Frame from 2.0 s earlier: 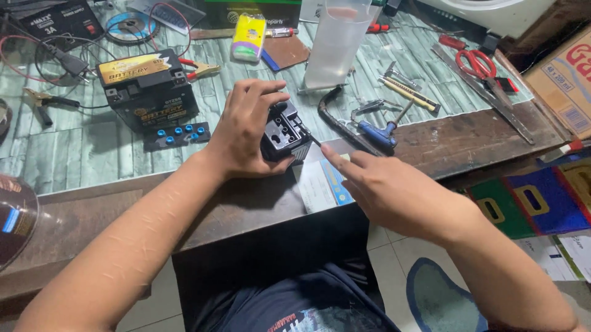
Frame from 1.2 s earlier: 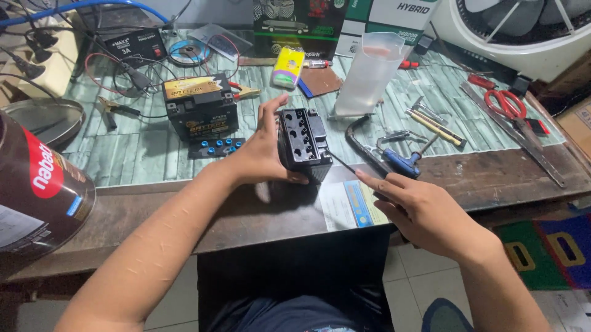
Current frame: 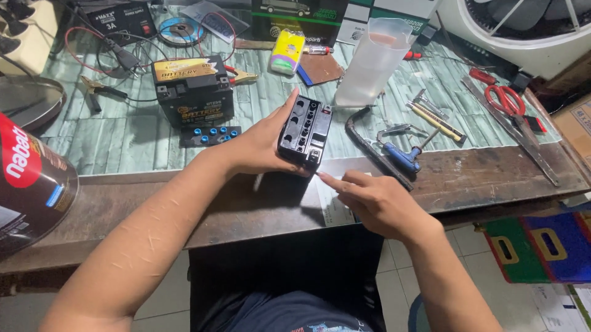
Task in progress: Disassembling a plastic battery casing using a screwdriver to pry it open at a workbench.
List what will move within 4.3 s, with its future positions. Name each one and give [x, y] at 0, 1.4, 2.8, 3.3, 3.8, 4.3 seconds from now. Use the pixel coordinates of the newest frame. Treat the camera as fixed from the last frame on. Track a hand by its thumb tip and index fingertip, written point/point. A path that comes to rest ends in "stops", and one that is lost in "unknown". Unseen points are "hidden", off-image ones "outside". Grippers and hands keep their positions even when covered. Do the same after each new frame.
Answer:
black plastic battery casing: [305, 134] [306, 144] [289, 145] stops
wooden-handled screwdriver: [325, 177] [383, 162] [360, 163] [344, 159] stops
left hand: [306, 183]/[298, 92] [291, 174]/[306, 115] [287, 172]/[285, 121] [284, 173]/[281, 123] stops
right hand: [344, 191]/[320, 174] [384, 183]/[376, 147] [384, 178]/[357, 167] [364, 172]/[339, 161] [364, 176]/[338, 163] [366, 166]/[338, 159]

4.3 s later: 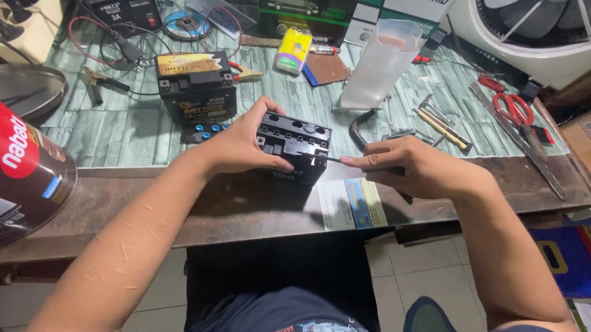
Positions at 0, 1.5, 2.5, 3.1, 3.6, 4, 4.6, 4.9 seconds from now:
black plastic battery casing: [294, 146] [293, 148] [302, 152] [302, 151] [301, 150] [301, 150] [301, 151] [310, 158]
wooden-handled screwdriver: [349, 162] [346, 157] [344, 165] [354, 164] [362, 168] [342, 166] [391, 172] [367, 208]
left hand: [289, 175]/[284, 122] [289, 173]/[283, 123] [302, 176]/[286, 124] [302, 176]/[286, 126] [301, 175]/[285, 125] [300, 176]/[285, 126] [300, 175]/[285, 126] [320, 183]/[284, 139]
right hand: [370, 171]/[341, 163] [368, 169]/[342, 161] [363, 189]/[338, 161] [370, 186]/[345, 158] [380, 192]/[354, 165] [362, 191]/[338, 165] [401, 190]/[384, 158] [373, 214]/[373, 182]

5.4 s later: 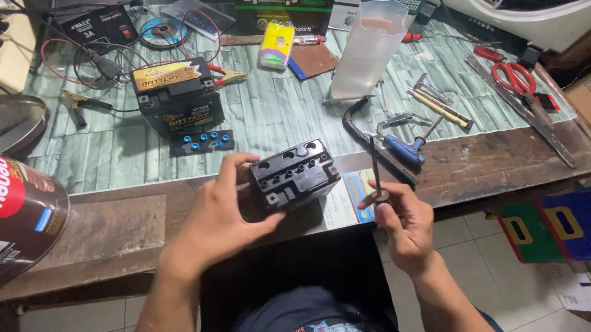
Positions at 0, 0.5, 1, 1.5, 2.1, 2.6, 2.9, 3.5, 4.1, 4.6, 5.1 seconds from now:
wooden-handled screwdriver: [380, 192] [355, 186] [350, 173] outside [406, 178] [305, 200] [312, 199] [311, 203] [406, 187] [341, 226] [337, 228]
left hand: [280, 220]/[260, 162] [287, 215]/[262, 155] [288, 214]/[264, 155] [234, 110]/[232, 105] [279, 225]/[297, 147] [272, 221]/[273, 160] [272, 221]/[274, 162] [272, 223]/[274, 164] [292, 226]/[235, 174] [315, 214]/[263, 177] [322, 210]/[279, 148]
right hand: [383, 205]/[374, 185] [355, 197]/[365, 178] [345, 185]/[343, 160] outside [408, 194]/[413, 175] [319, 203]/[321, 191] [325, 204]/[326, 196] [333, 208]/[328, 202] [423, 207]/[417, 186] [353, 257]/[348, 230] [351, 255]/[344, 240]

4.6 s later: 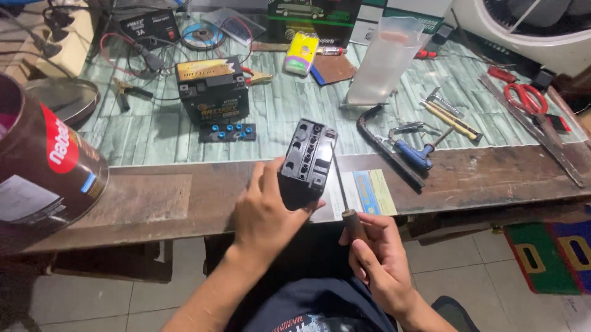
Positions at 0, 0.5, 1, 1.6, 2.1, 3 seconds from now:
black plastic battery casing: [307, 161] [313, 160] [311, 155] stops
wooden-handled screwdriver: [349, 214] [345, 214] [345, 200] [353, 213] [366, 217] [423, 188]
left hand: [326, 201]/[282, 162] [333, 198]/[299, 134] [328, 193]/[308, 144] [333, 194]/[311, 144] [333, 193]/[312, 144] [330, 198]/[307, 179]
right hand: [358, 242]/[355, 218] [357, 240]/[351, 226] [351, 226]/[350, 213] [364, 239]/[357, 224] [374, 244]/[373, 225] [432, 210]/[429, 199]

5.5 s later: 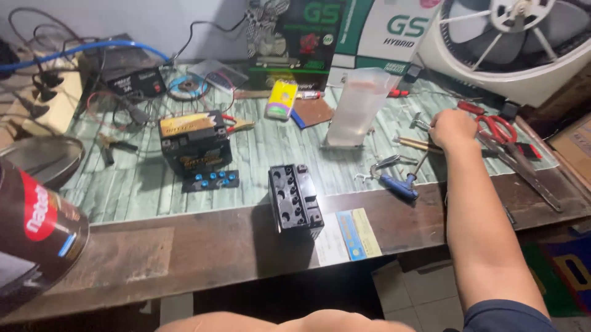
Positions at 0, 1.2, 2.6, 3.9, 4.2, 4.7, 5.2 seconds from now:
black plastic battery casing: [295, 201] [276, 188] [274, 194] stops
blue T-handle wrench: [401, 185] [401, 185] [401, 185] [401, 185] [401, 185] [431, 185] [465, 185]
silver metal wrench: [423, 124] [458, 119] [458, 119] hidden hidden hidden hidden
small bent metal tool: [388, 162] [388, 162] [388, 162] [446, 108] [450, 113] stops
right hand: [437, 130]/[436, 128] [390, 141]/[399, 142] [395, 118]/[400, 114] [459, 118]/[462, 114] [460, 120]/[470, 116] [414, 116]/[415, 119] [446, 185]/[456, 178]

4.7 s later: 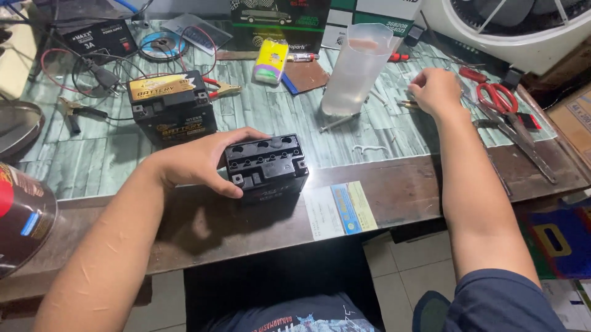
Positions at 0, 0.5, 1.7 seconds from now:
blue T-handle wrench: [428, 156] [465, 155] hidden
right hand: [413, 82]/[415, 86] [444, 156]/[454, 149] [448, 121]/[444, 115]

